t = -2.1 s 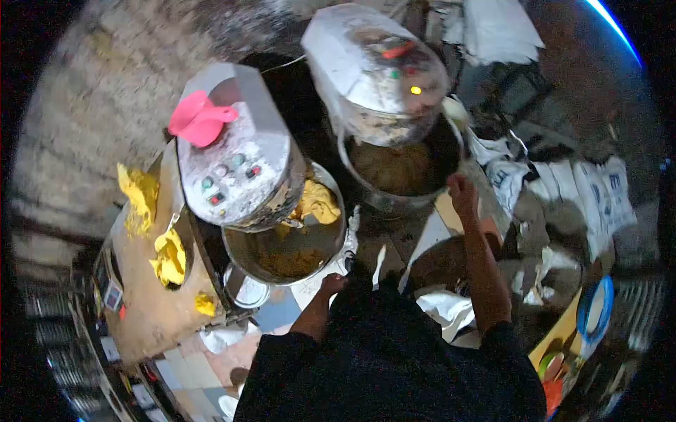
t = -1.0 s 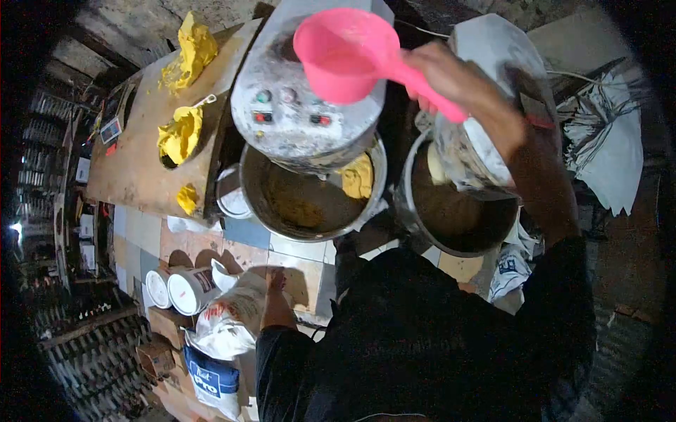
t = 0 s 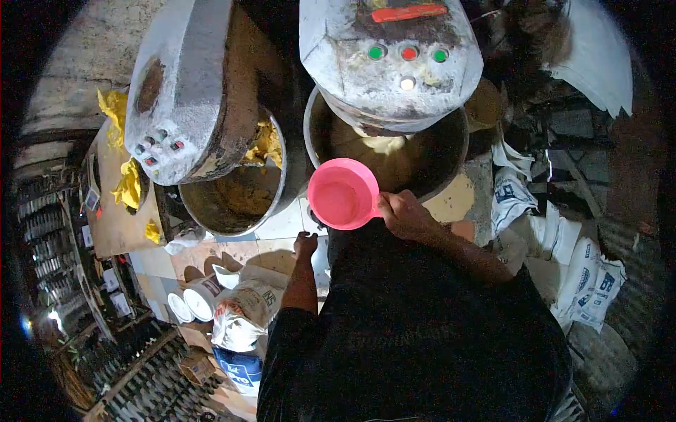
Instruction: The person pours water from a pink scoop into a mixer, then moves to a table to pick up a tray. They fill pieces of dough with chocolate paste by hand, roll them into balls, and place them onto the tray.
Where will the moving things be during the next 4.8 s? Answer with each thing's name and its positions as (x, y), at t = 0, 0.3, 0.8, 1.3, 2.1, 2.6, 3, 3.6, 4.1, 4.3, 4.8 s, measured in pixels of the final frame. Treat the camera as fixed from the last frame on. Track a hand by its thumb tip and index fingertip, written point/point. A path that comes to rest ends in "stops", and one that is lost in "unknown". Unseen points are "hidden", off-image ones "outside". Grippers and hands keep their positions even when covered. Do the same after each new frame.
pink plastic scoop: (344, 194) (351, 192) (346, 193) (345, 199) (344, 201) (343, 203) (342, 204) (340, 204) (337, 207) stops

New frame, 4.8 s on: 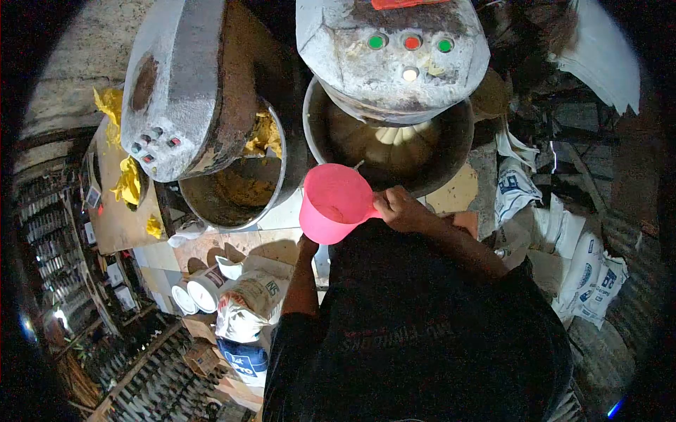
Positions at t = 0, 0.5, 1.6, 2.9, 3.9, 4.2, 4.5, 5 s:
pink plastic scoop: (336, 203) (335, 203) (161, 183) (80, 172) hidden hidden hidden hidden
left hand: (319, 230)/(315, 228) (320, 229)/(318, 228) (285, 272)/(290, 273) (210, 287)/(216, 288) (153, 298)/(157, 298) (152, 299)/(156, 300) (143, 309)/(142, 307) (122, 302)/(123, 302)
right hand: (378, 209)/(375, 201) (379, 208)/(378, 203) (176, 173)/(198, 163) (73, 165)/(72, 162) (86, 239)/(87, 239) (81, 272)/(81, 272) (90, 298)/(91, 297) (87, 267)/(88, 265)

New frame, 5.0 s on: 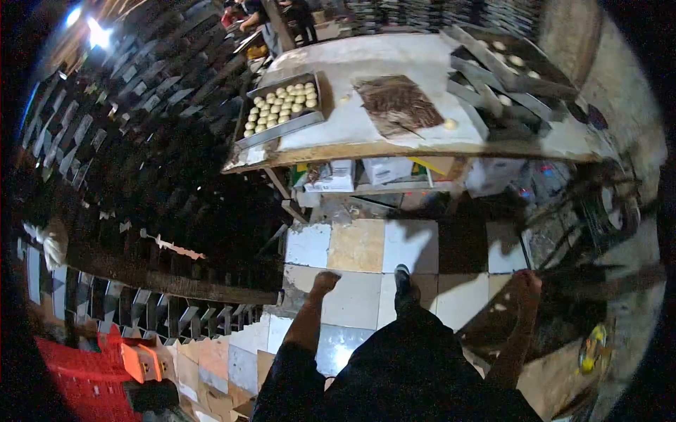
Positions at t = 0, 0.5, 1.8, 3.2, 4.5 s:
metal spoon: (407, 129) (407, 129) hidden (382, 111) (383, 116)
pale dough ball: hidden hidden (365, 57) (342, 106) (364, 94)
left hand: (338, 277)/(338, 279) (309, 129)/(308, 126) (365, 55)/(360, 57) (336, 101)/(337, 105) (356, 88)/(363, 89)
right hand: (514, 277)/(515, 277) (420, 110)/(423, 117) (366, 52)/(364, 48) (387, 103)/(380, 99) (382, 97)/(382, 94)

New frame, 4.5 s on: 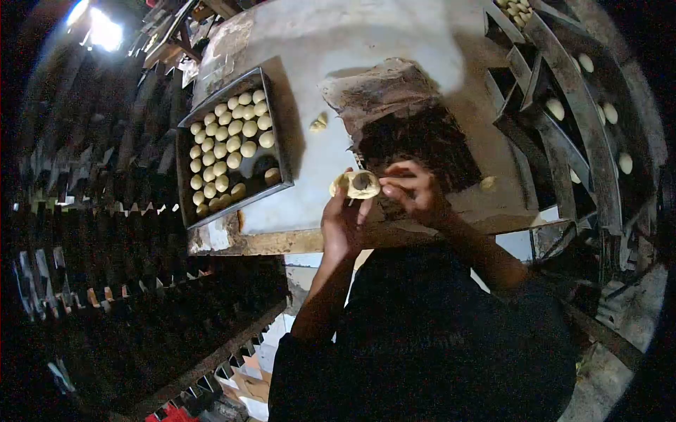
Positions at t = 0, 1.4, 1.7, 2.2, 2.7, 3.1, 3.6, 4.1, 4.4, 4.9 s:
metal spoon: (389, 187) hidden hidden (420, 190) stops
pale dough ball: (356, 185) (379, 373) (568, 313) (625, 249) (629, 113) (626, 115) stops
pale dough ball: hidden hidden hidden hidden hidden hidden hidden (488, 218) (507, 254) (357, 328)
left hand: (339, 188)/(352, 172) (344, 393)/(390, 370) (577, 333)/(568, 294) (629, 229)/(625, 222) (631, 243)/(635, 221) (434, 234)/(431, 222) (239, 191)/(233, 196) (495, 240)/(484, 189) (509, 265)/(501, 237) (347, 327)/(358, 319)
right hand: (390, 192)/(390, 178) (392, 384)/(395, 379) (566, 326)/(586, 328) (642, 267)/(649, 256) (630, 118)/(628, 108) unknown

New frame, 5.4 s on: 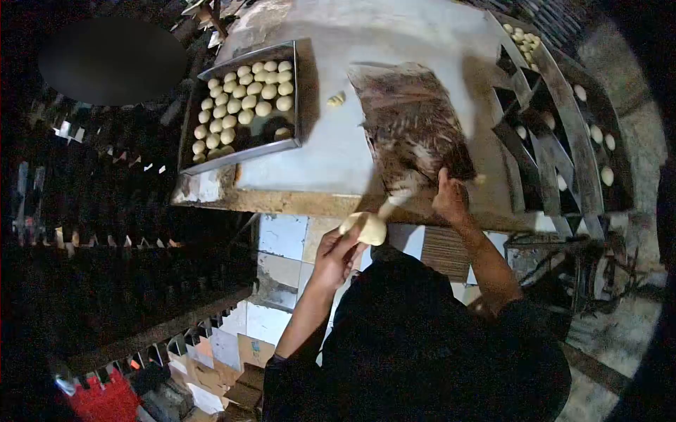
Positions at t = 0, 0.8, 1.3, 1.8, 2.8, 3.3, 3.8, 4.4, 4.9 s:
metal spoon: (431, 178) (395, 133) (410, 157) (423, 179) stops
pale dough ball: (363, 228) (372, 139) (374, 145) (309, 237) (484, 275) (584, 230) (626, 177) (617, 182) (617, 182)
pale dough ball: (282, 134) (282, 134) (282, 134) (282, 134) (282, 134) (282, 134) (282, 134) (282, 134) (319, 116)
left hand: (353, 227)/(362, 225) (364, 131)/(367, 129) (363, 137)/(371, 133) (313, 263)/(294, 201) (511, 298)/(495, 258) (603, 211)/(598, 204) (614, 244)/(622, 218) (316, 143)/(313, 133) (323, 125)/(315, 114)
right hand: (438, 194)/(440, 176) (410, 141)/(400, 125) (418, 163)/(420, 148) (328, 248)/(325, 235) (495, 302)/(513, 284) (620, 242)/(626, 231) (631, 176)/(630, 170) (645, 226)/(646, 213) (510, 165)/(505, 155)

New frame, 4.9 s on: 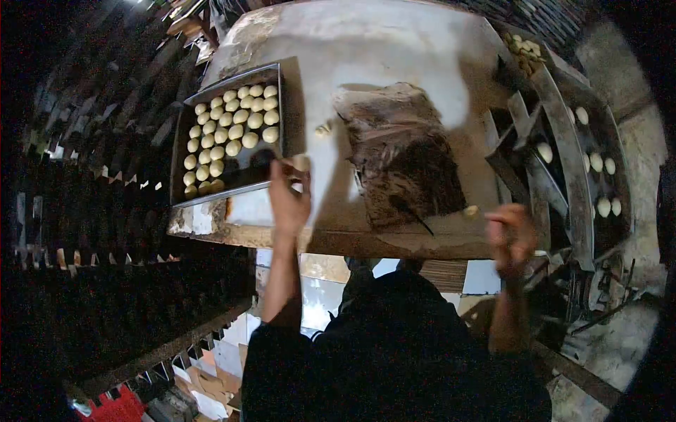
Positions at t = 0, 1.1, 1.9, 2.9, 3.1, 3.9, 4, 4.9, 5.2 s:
metal spoon: (410, 213) (410, 213) (394, 176) (376, 180) (384, 191) (371, 295) (371, 295) hidden hidden
pale dough ball: (300, 164) (339, 326) (315, 242) (360, 188) (369, 190) (278, 367) (284, 377) (557, 322) (610, 276)
left hand: (304, 174)/(295, 163) (335, 328)/(347, 316) (301, 244)/(310, 225) (344, 184)/(355, 177) (350, 187)/(362, 180) (284, 385)/(280, 345) (293, 395)/(285, 368) (565, 333)/(555, 295) (621, 256)/(613, 253)
right hand: (495, 228)/(492, 214) (349, 312)/(348, 298) (400, 187)/(397, 170) (398, 188)/(385, 171) (406, 206)/(393, 185) (294, 373)/(289, 366) (295, 389)/(290, 368) (549, 341)/(566, 332) (615, 269)/(621, 260)

